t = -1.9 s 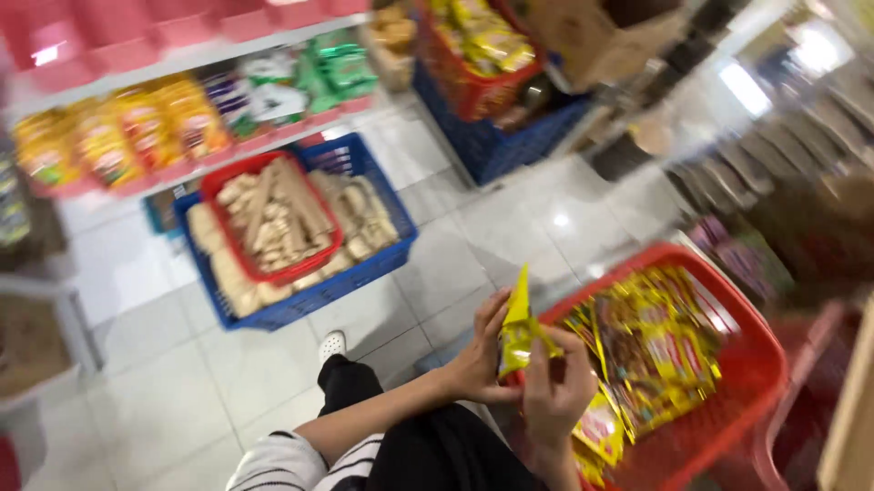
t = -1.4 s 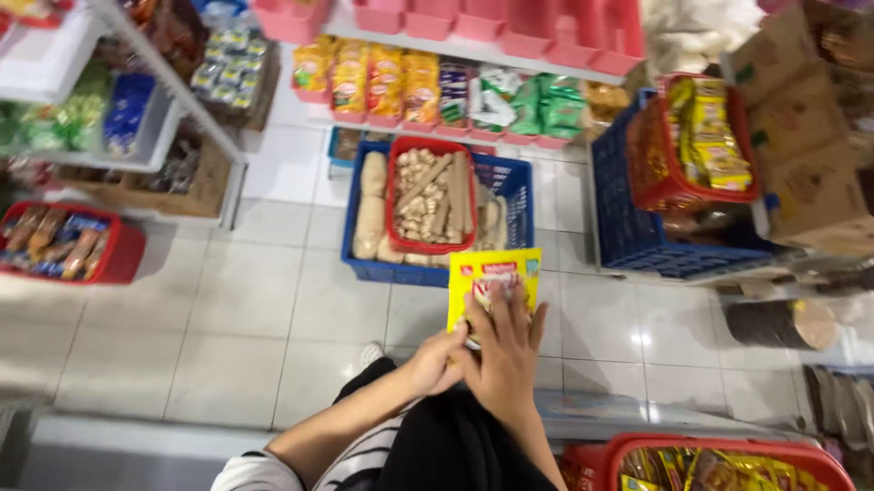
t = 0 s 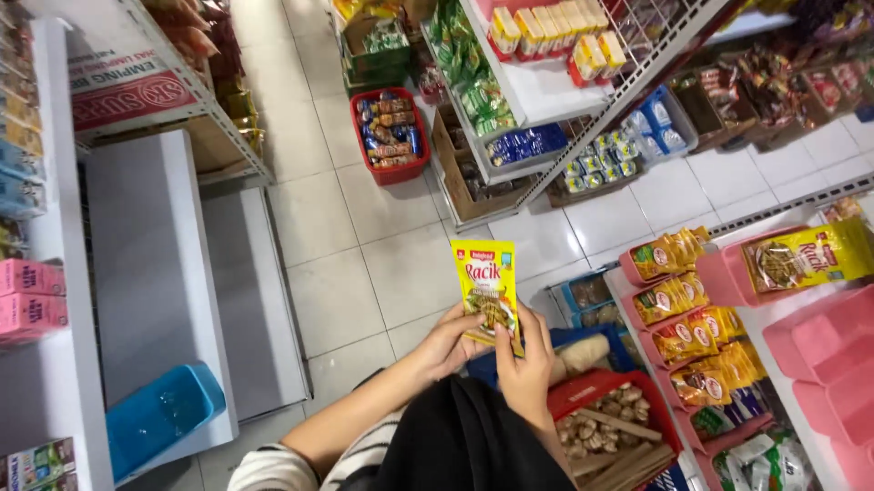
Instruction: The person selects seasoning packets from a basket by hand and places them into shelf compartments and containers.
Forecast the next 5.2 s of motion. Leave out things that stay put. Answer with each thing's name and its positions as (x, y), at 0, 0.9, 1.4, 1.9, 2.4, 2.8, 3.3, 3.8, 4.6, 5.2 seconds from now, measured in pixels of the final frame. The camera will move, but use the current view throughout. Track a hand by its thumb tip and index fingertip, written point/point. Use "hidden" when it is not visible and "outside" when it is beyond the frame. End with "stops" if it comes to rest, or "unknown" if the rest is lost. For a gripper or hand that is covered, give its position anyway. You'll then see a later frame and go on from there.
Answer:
yellow Racik seasoning packet: (488, 293) (548, 177) (667, 138) (704, 134) (657, 147) (732, 151) stops
left hand: (481, 315)/(496, 299) (521, 163)/(530, 165) (644, 104)/(655, 101) (710, 93)/(743, 78) (649, 146)/(660, 151) (705, 157)/(724, 168) (478, 285)/(486, 307) (391, 353)/(389, 379) outside outside
right hand: (501, 324)/(514, 301) (556, 209)/(584, 193) (675, 144)/(681, 135) (720, 132)/(724, 130) (687, 143)/(701, 138) (624, 263)/(633, 270) (434, 325)/(443, 335) (347, 361)/(353, 375) outside outside

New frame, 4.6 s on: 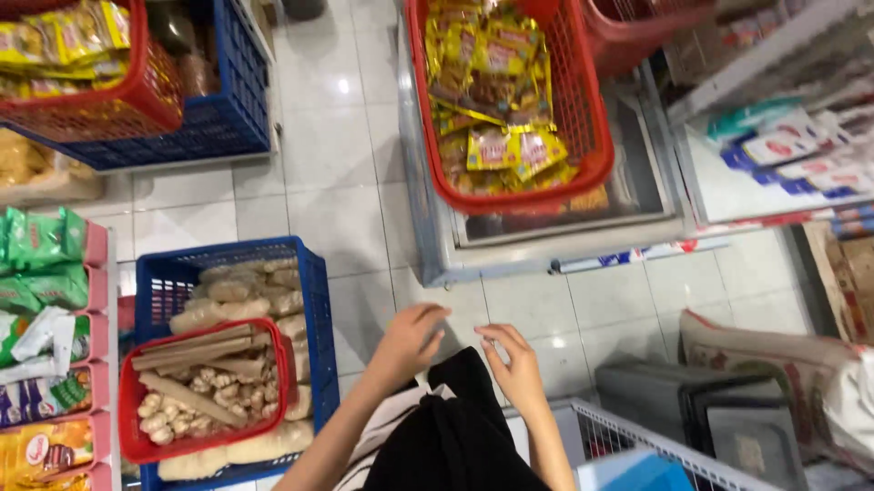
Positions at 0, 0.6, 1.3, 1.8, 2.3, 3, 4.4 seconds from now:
yellow Racik seasoning packet: hidden hidden (477, 170) (476, 171) (361, 389) outside outside
left hand: (441, 334)/(448, 309) (496, 241)/(489, 212) (479, 187)/(454, 139) (488, 196)/(455, 166) (366, 423)/(363, 380) outside outside
right hand: (482, 340)/(476, 327) (514, 213)/(506, 186) (496, 160)/(496, 162) (527, 144)/(492, 155) (361, 384)/(318, 361) outside outside

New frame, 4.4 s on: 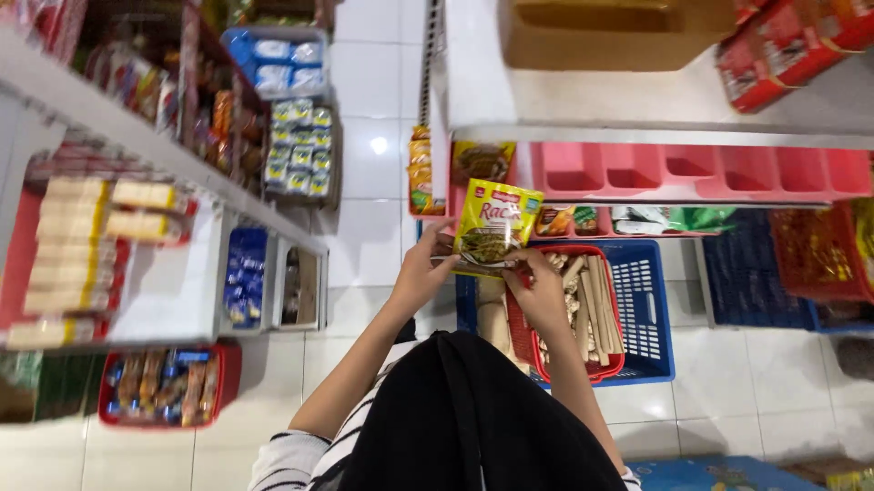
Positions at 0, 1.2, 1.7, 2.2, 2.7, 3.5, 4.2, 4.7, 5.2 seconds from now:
yellow Racik seasoning packet: (493, 228) (471, 185) (444, 146) stops
left hand: (456, 259)/(454, 225) (483, 212)/(496, 188) (574, 392)/(596, 384) outside outside outside outside outside outside
right hand: (507, 275)/(510, 258) (520, 238)/(543, 221) (594, 477)/(614, 476) outside outside outside outside outside outside

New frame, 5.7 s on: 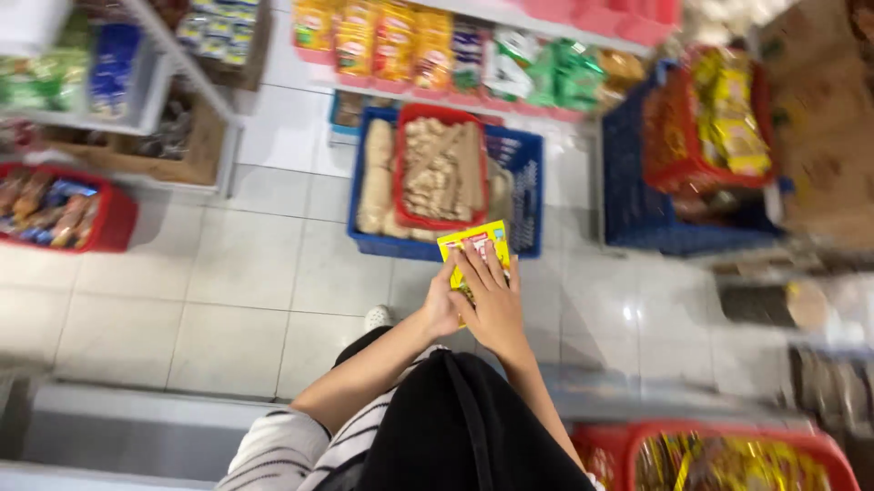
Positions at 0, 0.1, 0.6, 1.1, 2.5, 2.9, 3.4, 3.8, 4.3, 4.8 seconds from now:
yellow Racik seasoning packet: (477, 265) (435, 266) (312, 180) (249, 61) outside outside outside stops
left hand: (451, 254)/(490, 255) (405, 240)/(450, 237) (296, 203)/(313, 194) (228, 93)/(238, 90) outside outside (257, 31)/(278, 24) (238, 190)/(257, 195) (227, 306)/(241, 320) (296, 358)/(307, 371)
right hand: (455, 298)/(460, 256) (428, 276)/(431, 236) (340, 200)/(341, 189) (274, 90)/(280, 85) outside outside (253, 45)/(272, 36) (232, 199)/(250, 203) (215, 318)/(233, 337) (285, 368)/(308, 388)

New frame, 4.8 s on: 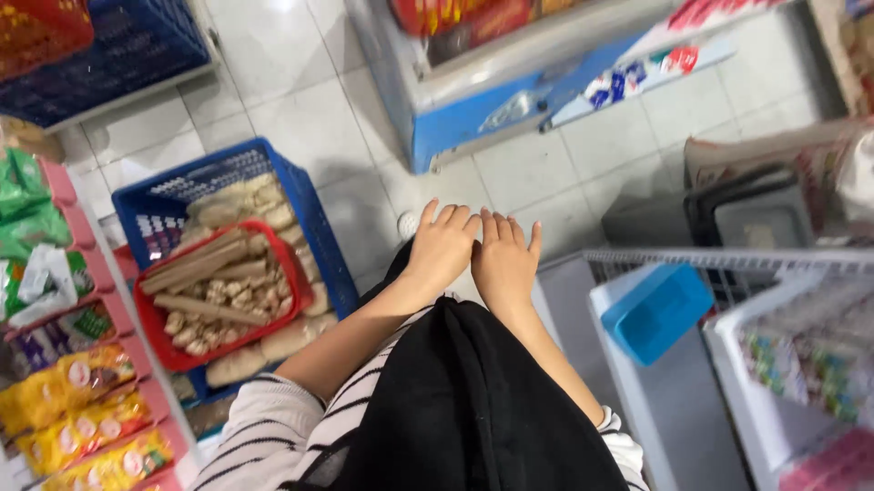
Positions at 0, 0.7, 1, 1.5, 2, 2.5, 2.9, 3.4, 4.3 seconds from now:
yellow Racik seasoning packet: hidden outside outside outside outside (358, 130) (365, 320) (355, 419) outside
left hand: (467, 241)/(473, 222) outside (463, 3)/outside outside outside (394, 169)/(373, 149) (398, 356)/(374, 327) (412, 418)/(390, 429) outside
right hand: (481, 246)/(487, 211) outside outside outside outside (421, 180)/(372, 171) (364, 281)/(332, 289) (361, 391)/(342, 406) outside

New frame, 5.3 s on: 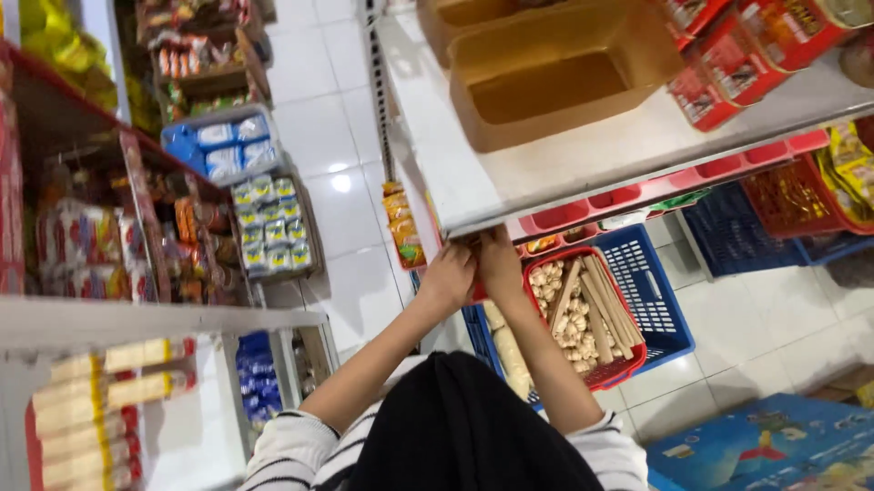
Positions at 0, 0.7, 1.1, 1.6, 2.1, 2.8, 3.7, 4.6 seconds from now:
yellow Racik seasoning packet: (471, 243) (461, 243) (442, 217) (442, 217) hidden hidden hidden hidden
left hand: (471, 284)/(470, 267) (501, 312)/(514, 298) (635, 477)/(660, 458) outside outside outside outside outside
right hand: (479, 243)/(481, 229) (555, 339)/(562, 319) outside/(699, 488) outside outside outside outside outside

